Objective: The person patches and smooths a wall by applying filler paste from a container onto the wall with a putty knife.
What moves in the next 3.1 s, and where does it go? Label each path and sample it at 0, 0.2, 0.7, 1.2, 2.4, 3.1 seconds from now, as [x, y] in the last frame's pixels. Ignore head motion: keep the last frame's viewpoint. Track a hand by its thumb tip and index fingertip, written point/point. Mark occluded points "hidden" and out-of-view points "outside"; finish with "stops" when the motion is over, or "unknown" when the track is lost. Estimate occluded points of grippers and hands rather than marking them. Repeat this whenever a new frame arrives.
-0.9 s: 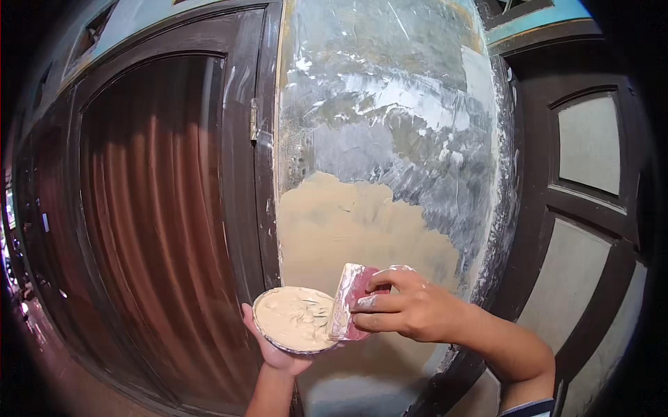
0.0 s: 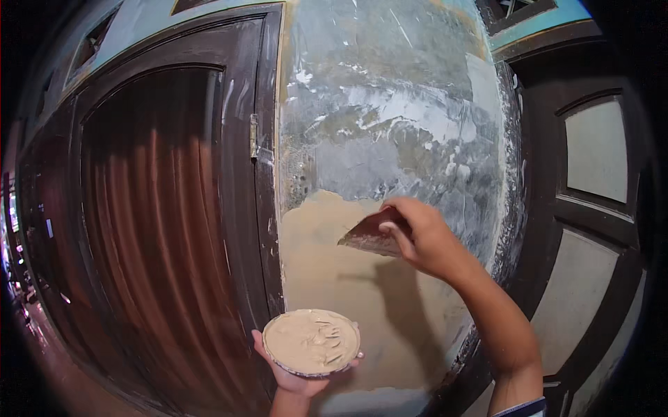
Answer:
round container of beige filler paste: [311, 343] [290, 350] [273, 347] [273, 350] [258, 357] [253, 363]
red plastic putty knife: [376, 232] [374, 211] [369, 196] [367, 216] [346, 231] [372, 217]
left hand: [247, 332]/[323, 310] [228, 340]/[303, 314] [212, 348]/[276, 312] [213, 347]/[276, 312] [198, 359]/[259, 321] [196, 362]/[250, 327]
right hand: [384, 233]/[383, 216] [370, 205]/[382, 191] [361, 200]/[377, 183] [365, 208]/[383, 192] [343, 223]/[360, 205] [365, 210]/[386, 197]

